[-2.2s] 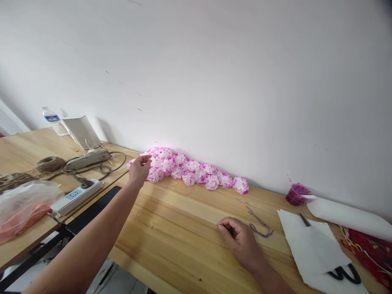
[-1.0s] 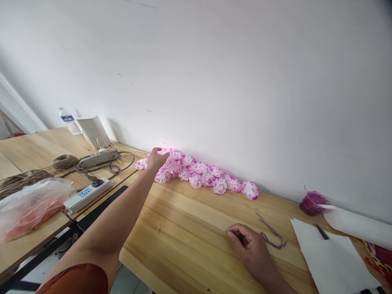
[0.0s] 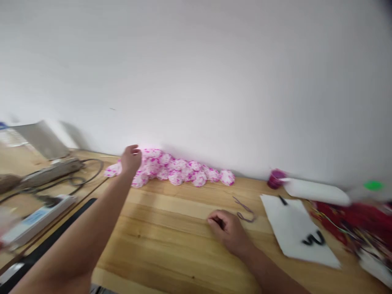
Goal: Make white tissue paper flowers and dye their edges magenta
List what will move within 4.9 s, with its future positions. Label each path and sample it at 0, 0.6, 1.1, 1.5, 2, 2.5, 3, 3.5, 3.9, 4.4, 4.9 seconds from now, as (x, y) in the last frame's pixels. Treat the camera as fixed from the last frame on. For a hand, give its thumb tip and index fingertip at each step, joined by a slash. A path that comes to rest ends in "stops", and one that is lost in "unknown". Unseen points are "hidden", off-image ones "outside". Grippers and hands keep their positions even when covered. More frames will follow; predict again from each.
white tissue sheet: (296, 222) (296, 222) (289, 223) (294, 226) (287, 221) (287, 221) (283, 229) (242, 279) (240, 278) (238, 284) (236, 292)
left hand: (140, 155)/(137, 147) (183, 212)/(182, 214) (196, 263)/(192, 271) (193, 293)/outside outside/(191, 293) outside/(191, 292) outside/(187, 292) outside outside outside outside
right hand: (210, 220)/(208, 225) (250, 228)/(246, 229) (300, 237)/(293, 237) (295, 249)/(284, 238) (293, 242)/(291, 244) (293, 247)/(289, 245) (288, 242)/(282, 240) outside outside outside outside

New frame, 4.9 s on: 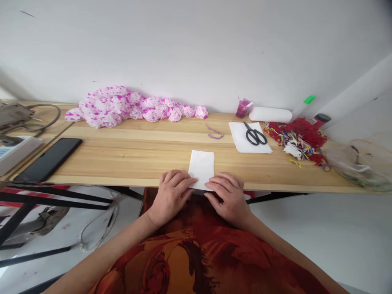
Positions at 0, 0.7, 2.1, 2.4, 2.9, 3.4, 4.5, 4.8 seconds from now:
left hand: (192, 187)/(196, 180) (189, 188)/(193, 186) (190, 189)/(188, 188) (190, 189)/(186, 189) (191, 188)/(186, 190) (191, 186)/(186, 189) (191, 187)/(194, 184) (191, 187)/(194, 186)
right hand: (209, 191)/(207, 186) (210, 189)/(207, 189) (210, 190)/(213, 194) (211, 189)/(214, 194) (211, 187)/(215, 193) (211, 187)/(215, 191) (210, 188)/(209, 187) (211, 188)/(209, 187)

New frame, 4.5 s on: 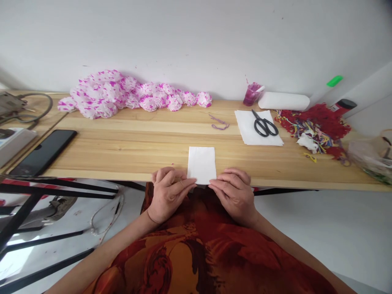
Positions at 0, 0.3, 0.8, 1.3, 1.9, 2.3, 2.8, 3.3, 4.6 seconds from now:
left hand: (192, 182)/(195, 180) (192, 183)/(196, 182) (191, 184)/(194, 184) (192, 184)/(190, 184) (193, 183)/(184, 189) (191, 182)/(195, 181) (190, 184)/(194, 183) (190, 185)/(192, 185) (191, 182)/(195, 183)
right hand: (214, 184)/(212, 183) (215, 184)/(212, 184) (214, 186)/(212, 186) (214, 186)/(214, 189) (214, 183)/(218, 191) (214, 184)/(211, 184) (213, 186)/(212, 187) (214, 186)/(214, 190) (214, 184)/(212, 185)

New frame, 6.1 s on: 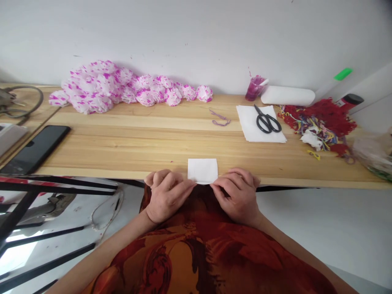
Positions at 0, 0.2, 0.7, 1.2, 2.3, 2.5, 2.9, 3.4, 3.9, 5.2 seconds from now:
left hand: (189, 183)/(192, 182) (190, 183)/(195, 182) (191, 182)/(196, 181) (190, 182)/(195, 181) (190, 184)/(193, 183) (190, 183)/(191, 182) (190, 184)/(191, 184) (190, 183)/(185, 187) (189, 182)/(196, 180) (191, 184)/(190, 185)

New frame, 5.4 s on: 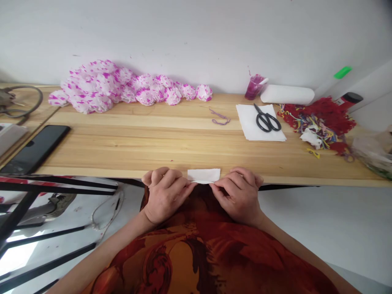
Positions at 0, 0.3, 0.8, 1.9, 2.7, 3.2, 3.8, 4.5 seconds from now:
left hand: (191, 182)/(188, 184) (189, 182)/(196, 181) (187, 182)/(195, 180) (191, 182)/(188, 183) (187, 182)/(197, 178) (187, 183)/(196, 179) (191, 185)/(193, 182) (189, 184)/(193, 182)
right hand: (215, 181)/(220, 188) (215, 182)/(214, 183) (215, 183)/(214, 183) (215, 182)/(221, 188) (215, 182)/(213, 182) (215, 182)/(213, 181) (214, 185)/(215, 186) (215, 181)/(216, 184)

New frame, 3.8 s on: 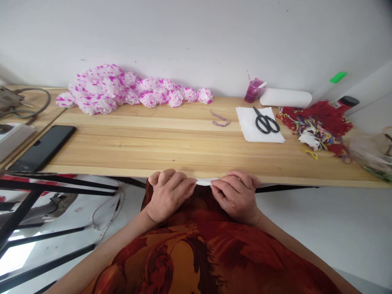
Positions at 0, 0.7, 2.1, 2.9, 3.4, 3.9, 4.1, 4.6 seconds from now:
white tissue sheet: (204, 182) (205, 180) (203, 182) (203, 181) (202, 178) (200, 129) (202, 123) (204, 118)
left hand: (192, 184)/(194, 181) (190, 182)/(193, 181) (191, 184)/(193, 183) (190, 181)/(192, 180) (190, 177)/(194, 174) (195, 129)/(197, 127) (198, 122)/(201, 121) (200, 116)/(203, 118)
right hand: (215, 184)/(215, 185) (215, 181)/(216, 184) (214, 184)/(215, 186) (215, 180)/(213, 180) (214, 177)/(210, 179) (212, 132)/(210, 133) (212, 125)/(210, 127) (206, 119)/(204, 119)

